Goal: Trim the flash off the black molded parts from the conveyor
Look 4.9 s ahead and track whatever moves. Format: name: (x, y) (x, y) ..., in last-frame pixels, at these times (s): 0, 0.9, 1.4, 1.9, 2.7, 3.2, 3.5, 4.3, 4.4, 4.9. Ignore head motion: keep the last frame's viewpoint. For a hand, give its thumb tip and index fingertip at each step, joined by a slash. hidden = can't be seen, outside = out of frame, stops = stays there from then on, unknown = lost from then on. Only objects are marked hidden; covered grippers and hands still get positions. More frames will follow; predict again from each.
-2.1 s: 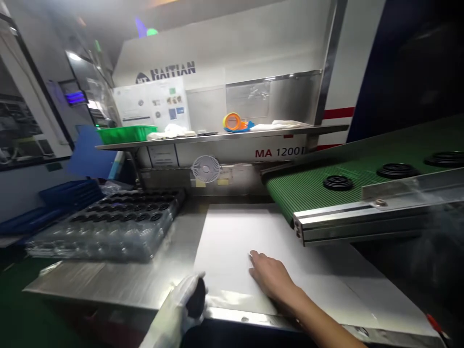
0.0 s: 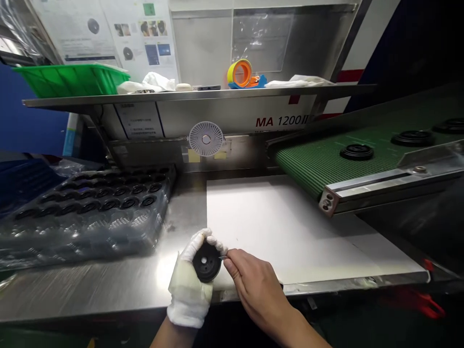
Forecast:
black round molded part: (207, 262) (211, 242) (210, 242) stops
white utility knife: (225, 258) (219, 254) (222, 251) (223, 249) (216, 258) (218, 255) (216, 256) (214, 264) (221, 254) (215, 259)
left hand: (205, 235)/(207, 234) (207, 224)/(209, 218) (207, 221)/(206, 218) (206, 225)/(210, 218) (203, 225)/(202, 221) (205, 224)/(206, 220) (204, 227)/(208, 218) (206, 225)/(207, 223) stops
right hand: (228, 260)/(232, 273) (223, 254)/(223, 265) (224, 252)/(225, 265) (225, 252)/(224, 262) (219, 259)/(219, 269) (222, 255)/(222, 266) (221, 256)/(221, 267) (222, 258)/(222, 270) (223, 256)/(223, 267) (219, 259)/(219, 271)

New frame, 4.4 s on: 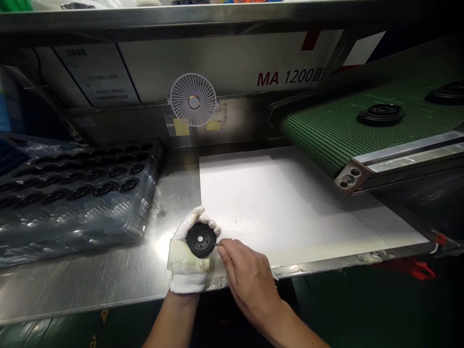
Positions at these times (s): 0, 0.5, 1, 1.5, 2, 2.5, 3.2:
white utility knife: (218, 245) (211, 250) (211, 251) (211, 252) (212, 253) (215, 255) (221, 257)
left hand: (198, 214)/(200, 211) (195, 216)/(198, 209) (196, 216)/(198, 208) (198, 216)/(201, 207) (200, 216)/(204, 208) (192, 218)/(195, 210) (188, 220)/(192, 211)
right hand: (221, 250)/(221, 260) (216, 253)/(216, 264) (216, 253)/(215, 263) (217, 254)/(217, 264) (218, 255)/(217, 265) (218, 259)/(216, 271) (216, 255)/(217, 263)

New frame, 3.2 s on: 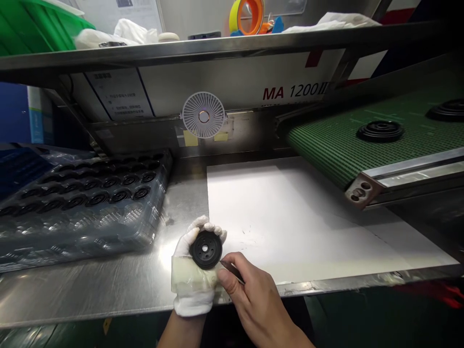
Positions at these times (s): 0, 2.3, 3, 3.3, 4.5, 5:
black round molded part: (206, 249) (189, 184) stops
black round molded part: (380, 130) hidden (230, 217) (201, 265) (214, 267) (216, 272)
white utility knife: (231, 269) hidden hidden hidden (231, 269) (225, 284)

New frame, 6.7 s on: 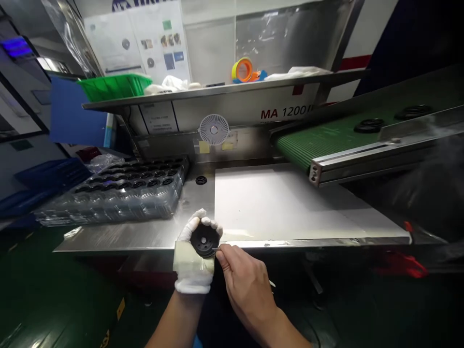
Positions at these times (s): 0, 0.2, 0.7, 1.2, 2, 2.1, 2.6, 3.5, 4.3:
black round molded part: (205, 241) (210, 257) (212, 222) (215, 215) (214, 216) (215, 216) (215, 217) (216, 219) (212, 217)
white utility knife: (217, 249) (220, 272) (224, 228) (225, 219) (222, 226) (221, 226) (220, 228) (224, 228) (243, 239)
left hand: (200, 219)/(200, 214) (201, 230)/(201, 222) (208, 205)/(210, 200) (211, 202)/(216, 196) (210, 203)/(210, 200) (210, 204)/(211, 200) (210, 205)/(210, 201) (213, 205)/(215, 202) (207, 205)/(208, 200)
right hand: (224, 250)/(225, 263) (227, 275)/(227, 287) (231, 229)/(230, 239) (228, 220)/(228, 230) (225, 225)/(225, 235) (225, 225)/(224, 235) (225, 227)/(224, 237) (228, 228)/(226, 237) (240, 239)/(241, 244)

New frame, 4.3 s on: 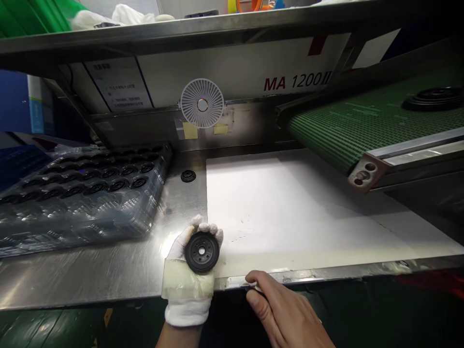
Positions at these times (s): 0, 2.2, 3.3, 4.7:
black round molded part: (202, 252) (222, 279) (225, 283) (228, 282)
white utility knife: (254, 286) (297, 305) (298, 304) (301, 300)
left hand: (194, 230)/(195, 220) (218, 242)/(228, 245) (224, 263)/(222, 249) (220, 255)/(227, 248)
right hand: (252, 293)/(251, 292) (249, 286)/(253, 293) (245, 278)/(244, 285) (251, 276)/(246, 283)

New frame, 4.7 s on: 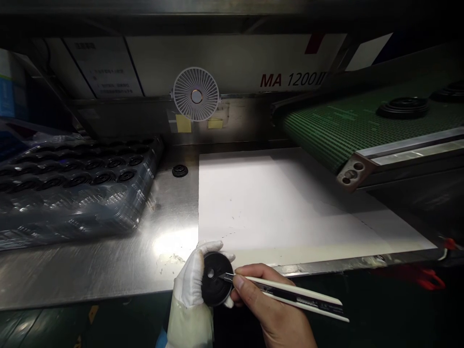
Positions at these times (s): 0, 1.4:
left hand: (209, 252)/(217, 244) (229, 274)/(218, 268)
right hand: (240, 272)/(234, 279) (257, 280)/(249, 276)

